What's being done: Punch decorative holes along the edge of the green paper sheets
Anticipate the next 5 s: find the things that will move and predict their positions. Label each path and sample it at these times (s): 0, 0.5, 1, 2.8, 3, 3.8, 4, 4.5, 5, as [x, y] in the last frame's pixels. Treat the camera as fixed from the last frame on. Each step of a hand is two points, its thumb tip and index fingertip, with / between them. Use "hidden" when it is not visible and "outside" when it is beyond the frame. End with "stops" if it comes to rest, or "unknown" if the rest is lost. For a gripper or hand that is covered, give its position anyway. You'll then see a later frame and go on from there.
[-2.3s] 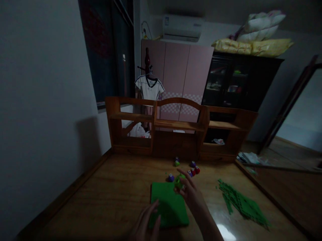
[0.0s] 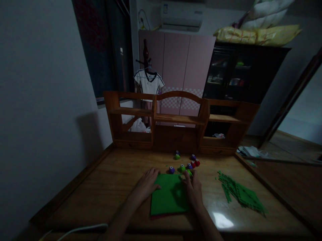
green paper sheet: [170, 194] [170, 194] [170, 192] [169, 168] [164, 177] [168, 186] [168, 191] [166, 188] [166, 188]
lime green craft punch: [188, 173] [190, 174] [187, 177] [187, 152] [176, 164] [184, 158] [182, 161] [176, 164] [174, 165]
left hand: [159, 185]/[161, 175] [159, 187]/[160, 174] [171, 214]/[169, 203] unknown
right hand: [188, 175]/[186, 172] [187, 174]/[186, 172] [185, 175]/[186, 170] [186, 151]/[181, 157] [175, 161]/[174, 162] [186, 155]/[183, 159] [183, 156]/[179, 161] [178, 161]/[176, 164] [176, 163]/[176, 165]

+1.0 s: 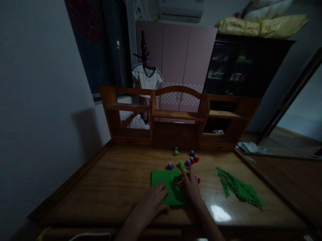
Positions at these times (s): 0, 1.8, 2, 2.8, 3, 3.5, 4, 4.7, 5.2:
green paper sheet: [169, 187] [168, 165] [163, 173] [167, 181] [167, 186] [165, 184] [165, 184] [165, 181] [165, 181]
lime green craft punch: [186, 173] [186, 148] [174, 160] [183, 154] [181, 157] [175, 160] stops
right hand: [183, 171]/[185, 166] [185, 147]/[180, 153] [174, 157]/[173, 158] [185, 151]/[182, 155] [182, 152]/[178, 157] [177, 157]/[175, 160] [175, 160]/[175, 161] [171, 164]/[171, 162] [171, 164]/[171, 161]

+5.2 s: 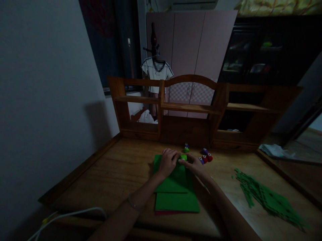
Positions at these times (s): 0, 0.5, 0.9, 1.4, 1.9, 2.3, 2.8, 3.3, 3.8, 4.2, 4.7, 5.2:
green paper sheet: [173, 179] [173, 182] [172, 185] [171, 185] [172, 186] [174, 187] [175, 188] [174, 183] [175, 182] [175, 182] [175, 180] [173, 177]
lime green craft punch: [184, 158] [185, 158] [182, 160] [183, 161] [183, 160] [183, 161] [183, 161] [187, 153] [188, 153] [186, 154] [185, 157] [185, 157]
right hand: [181, 161]/[181, 158] [183, 159]/[181, 157] [184, 157]/[181, 159] [184, 157]/[181, 157] [184, 157]/[181, 158] [184, 156]/[182, 160] [184, 156]/[182, 158] [190, 151]/[186, 157] [190, 152]/[187, 157] [187, 153]/[184, 152] [184, 157]/[182, 156] [182, 158]/[182, 157]

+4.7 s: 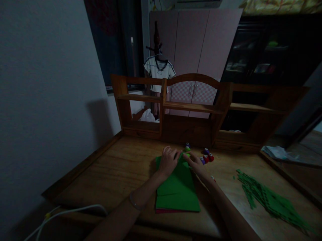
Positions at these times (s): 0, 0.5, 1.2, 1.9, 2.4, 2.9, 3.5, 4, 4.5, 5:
lime green craft punch: [186, 156] [186, 156] [187, 155] [187, 156] [187, 156] [187, 155] [202, 152] [198, 153] [194, 154] [204, 154]
right hand: [185, 156]/[183, 155] [184, 157]/[183, 156] [185, 157]/[184, 155] [184, 158]/[183, 156] [185, 157]/[183, 156] [185, 155]/[184, 155] [208, 147]/[200, 152] unknown

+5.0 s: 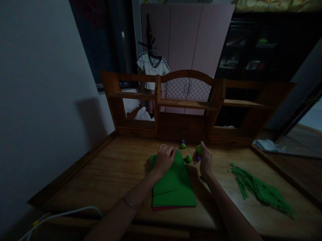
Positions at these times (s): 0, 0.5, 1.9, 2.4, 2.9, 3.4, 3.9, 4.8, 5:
lime green craft punch: [199, 150] [198, 150] [182, 158] [183, 155] [184, 153] [186, 151] [183, 153] stops
right hand: [202, 145]/[198, 155] [202, 146]/[197, 154] [182, 154]/[178, 154] [185, 150]/[181, 151] unknown

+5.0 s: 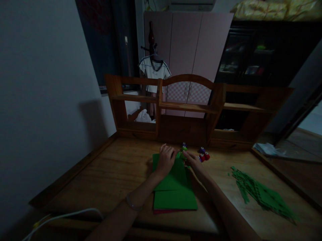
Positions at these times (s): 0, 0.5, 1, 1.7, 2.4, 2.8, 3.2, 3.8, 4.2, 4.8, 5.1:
right hand: [184, 152]/[183, 158] [184, 153]/[183, 158] [183, 154]/[183, 159] [184, 154]/[182, 157] [183, 155]/[181, 158] [183, 156]/[181, 159] [182, 158]/[182, 162] [180, 161]/[181, 165] [179, 162]/[179, 162] stops

